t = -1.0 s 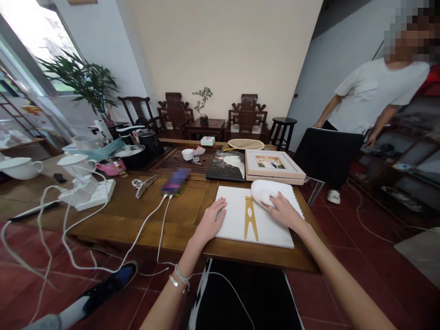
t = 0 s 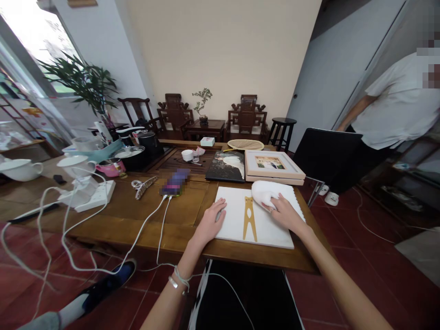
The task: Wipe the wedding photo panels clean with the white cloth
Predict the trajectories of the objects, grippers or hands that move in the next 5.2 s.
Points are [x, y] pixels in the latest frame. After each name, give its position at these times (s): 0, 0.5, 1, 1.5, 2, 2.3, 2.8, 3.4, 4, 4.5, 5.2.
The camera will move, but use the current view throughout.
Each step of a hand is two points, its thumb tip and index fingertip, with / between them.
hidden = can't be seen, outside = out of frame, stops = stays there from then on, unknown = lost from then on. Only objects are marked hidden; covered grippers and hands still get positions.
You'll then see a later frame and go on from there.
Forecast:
white cloth: [274, 195] [280, 231] [270, 198] [265, 218] [261, 211] [261, 226] [246, 208] [254, 198] [256, 193] [286, 231] [281, 216]
left hand: [226, 212]/[230, 205] [226, 211]/[230, 204] [226, 211]/[230, 204] [226, 212]/[230, 204] [226, 211]/[230, 204] [226, 211]/[230, 205] [218, 203]/[222, 192] [226, 209]/[231, 205] stops
right hand: [271, 206]/[264, 207] [287, 252]/[284, 259] [260, 208]/[254, 208] [264, 237]/[256, 238] [253, 232]/[246, 229] [259, 250]/[250, 251] [238, 231]/[230, 228] [243, 204]/[243, 209] [251, 193]/[251, 200] [285, 250]/[286, 257] [280, 238]/[273, 241]

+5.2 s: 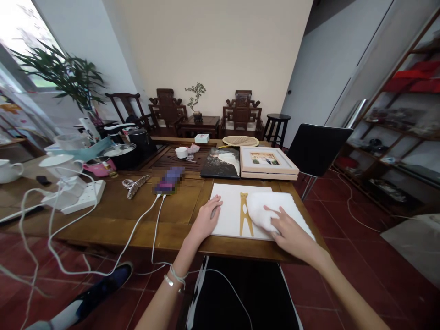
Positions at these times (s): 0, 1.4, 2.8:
white cloth: [275, 211] [253, 195] [238, 225]
left hand: [220, 208]/[225, 204] [220, 208]/[225, 204] [211, 201]/[215, 190]
right hand: [275, 232]/[268, 235] [245, 207]/[236, 203] [234, 256]/[226, 257]

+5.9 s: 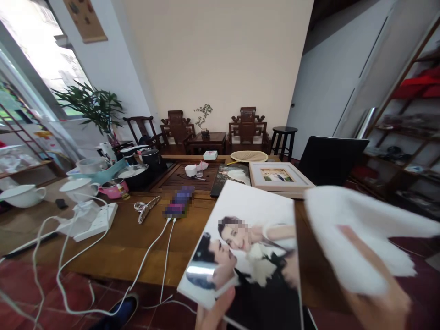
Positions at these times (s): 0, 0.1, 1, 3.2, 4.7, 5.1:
white cloth: hidden hidden [296, 253] [296, 253] [342, 230] [303, 232]
white wedding portrait panel: [247, 252] [231, 243] [225, 179] [230, 181] [233, 184] [233, 184]
dark wedding photo panel: [232, 177] [232, 177] [222, 195] hidden [268, 256] [265, 249]
left hand: [228, 263]/[221, 244] [220, 262]/[211, 243] [224, 201]/[224, 199] unknown

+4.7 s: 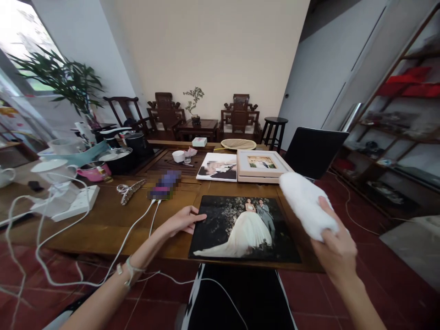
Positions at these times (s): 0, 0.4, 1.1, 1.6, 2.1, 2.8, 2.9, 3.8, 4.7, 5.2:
white cloth: [308, 205] [277, 209] [273, 232] [268, 196] [279, 243] [275, 239] [276, 246] [281, 242] [274, 237] [261, 208]
left hand: [207, 214]/[200, 213] [206, 209]/[204, 200] [216, 216]/[217, 202] [217, 219]/[219, 204] [218, 219]/[218, 203] [217, 216]/[218, 203] [216, 216]/[218, 204] [212, 214]/[217, 202] [213, 214]/[217, 202] [210, 211]/[216, 201]
right hand: [314, 227]/[307, 227] [283, 229]/[267, 221] [284, 262]/[264, 259] [271, 210]/[256, 204] [298, 278]/[279, 277] [288, 272]/[270, 269] [294, 285]/[274, 283] [294, 277]/[276, 272] [282, 269]/[261, 258] [258, 226]/[245, 219]

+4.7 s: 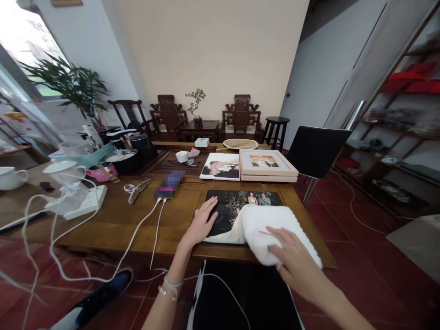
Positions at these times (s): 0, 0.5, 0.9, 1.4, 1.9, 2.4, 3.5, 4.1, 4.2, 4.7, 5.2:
white cloth: [277, 233] [264, 206] [257, 211] [249, 223] [248, 191] [238, 233] [270, 194] [279, 228] [275, 209] [280, 214] [272, 205]
left hand: [217, 212]/[221, 200] [214, 209]/[219, 200] [214, 210]/[220, 200] [214, 211]/[220, 200] [214, 210]/[220, 200] [209, 205]/[216, 196] [217, 212]/[222, 202] stops
right hand: [286, 264]/[265, 254] [262, 224]/[248, 217] [261, 241]/[245, 236] [249, 249]/[232, 243] [242, 204]/[235, 197] [247, 261]/[232, 260] [270, 205]/[263, 205] [292, 252]/[278, 247] [282, 227]/[271, 221] [285, 237]/[274, 234] [274, 221]/[263, 218]

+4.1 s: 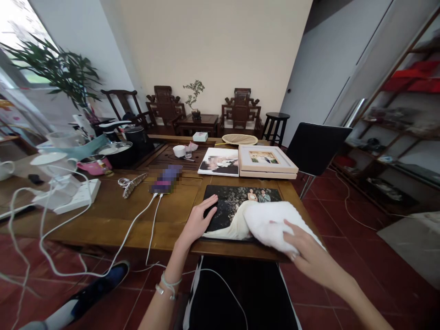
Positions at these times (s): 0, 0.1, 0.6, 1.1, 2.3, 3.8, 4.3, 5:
white cloth: [278, 225] [275, 206] [280, 211] [273, 202] [258, 209] [241, 195] [274, 209] [263, 219]
right hand: [291, 249]/[278, 244] [282, 224]/[271, 218] [285, 234]/[274, 231] [274, 218]/[263, 214] [257, 231]/[245, 223] [236, 210]/[228, 204] [271, 223]/[261, 219] [266, 238]/[253, 234]

